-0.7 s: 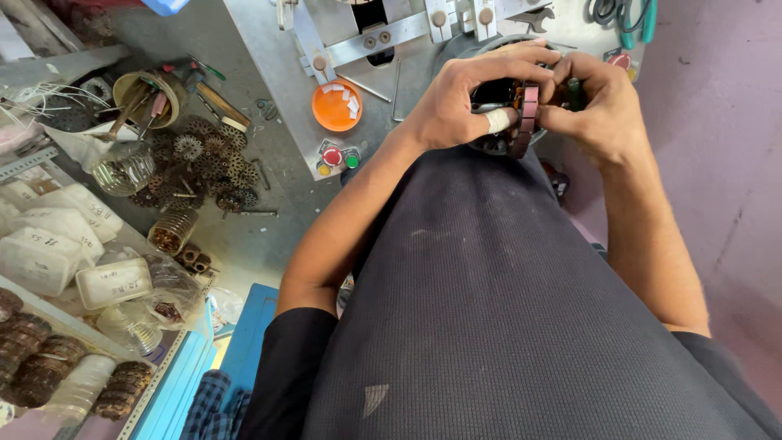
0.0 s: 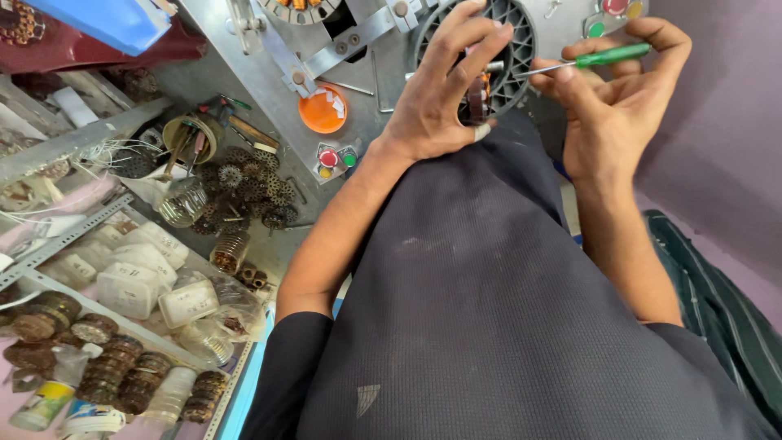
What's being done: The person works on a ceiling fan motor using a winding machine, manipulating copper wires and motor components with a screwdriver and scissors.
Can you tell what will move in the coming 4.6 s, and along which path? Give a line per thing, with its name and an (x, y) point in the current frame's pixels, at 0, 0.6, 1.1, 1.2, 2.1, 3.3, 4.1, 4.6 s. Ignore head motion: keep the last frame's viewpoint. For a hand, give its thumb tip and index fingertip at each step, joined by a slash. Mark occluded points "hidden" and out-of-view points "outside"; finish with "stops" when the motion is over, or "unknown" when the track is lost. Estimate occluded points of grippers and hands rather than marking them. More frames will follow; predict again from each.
copper-wound fan stator with pink rim: (480, 95) (482, 79) (475, 78) (475, 79) (456, 87) (456, 79) (431, 64) (431, 64)
green-handled screwdriver: (593, 59) (515, 110) (515, 110) (517, 94) (555, 15) (533, 81) (611, 49) (590, 47)
left hand: (494, 119)/(507, 37) (456, 82)/(485, 26) (467, 80)/(487, 38) (466, 80)/(488, 36) (473, 71)/(492, 36) (456, 80)/(467, 33) (323, 103)/(313, 95) (328, 100)/(322, 98)
right hand: (571, 61)/(631, 30) (501, 98)/(538, 112) (495, 89)/(531, 117) (497, 81)/(527, 101) (527, 29)/outside (517, 72)/(546, 87) (580, 55)/(633, 37) (565, 52)/(616, 37)

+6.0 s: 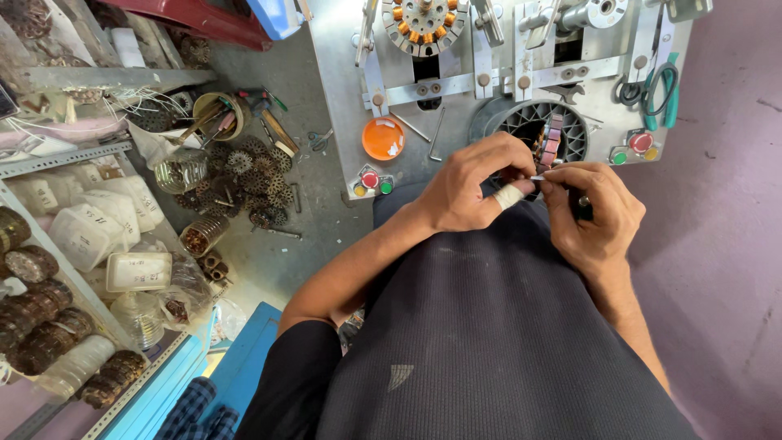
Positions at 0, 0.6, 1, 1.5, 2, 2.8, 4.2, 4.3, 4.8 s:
copper-wound fan stator with pink rim: (550, 142) (550, 142) (556, 150) (554, 170) stops
green-handled screwdriver: (583, 200) hidden hidden hidden hidden (601, 184) (634, 159) (613, 151) hidden
small white insulation paper piece: (536, 178) (557, 172) (569, 168) (553, 176) (551, 175) (549, 175) hidden hidden hidden
left hand: (527, 183)/(527, 172) (514, 186)/(530, 179) (533, 168)/(540, 146) (528, 176)/(561, 151) (529, 174)/(559, 153) (534, 173)/(564, 146) (517, 155)/(545, 120) (516, 158)/(537, 122) (505, 153)/(519, 133)
right hand: (544, 176)/(556, 174) (541, 183)/(543, 176) (574, 174)/(582, 172) (556, 181)/(568, 180) (553, 180)/(562, 176) (558, 182)/(564, 168) (619, 163)/(632, 125) (603, 154)/(614, 120) (565, 115)/(579, 101)

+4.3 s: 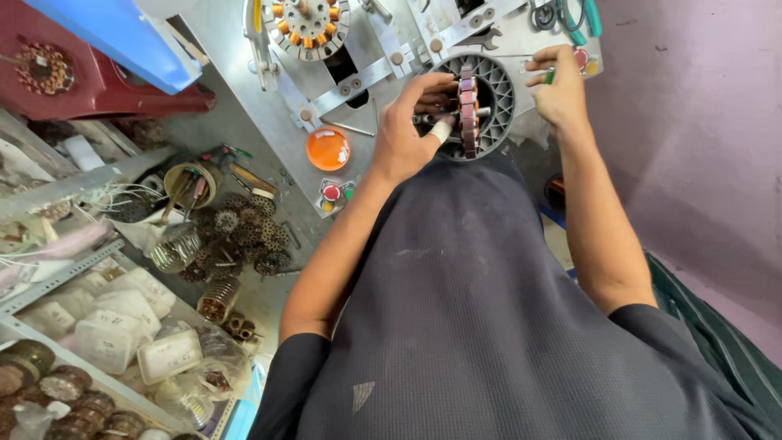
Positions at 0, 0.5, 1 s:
left hand: (446, 119)/(448, 77) (434, 118)/(437, 94) (440, 116)/(444, 100)
right hand: (541, 85)/(537, 48) (486, 61)/(492, 42) (517, 101)/(526, 89)

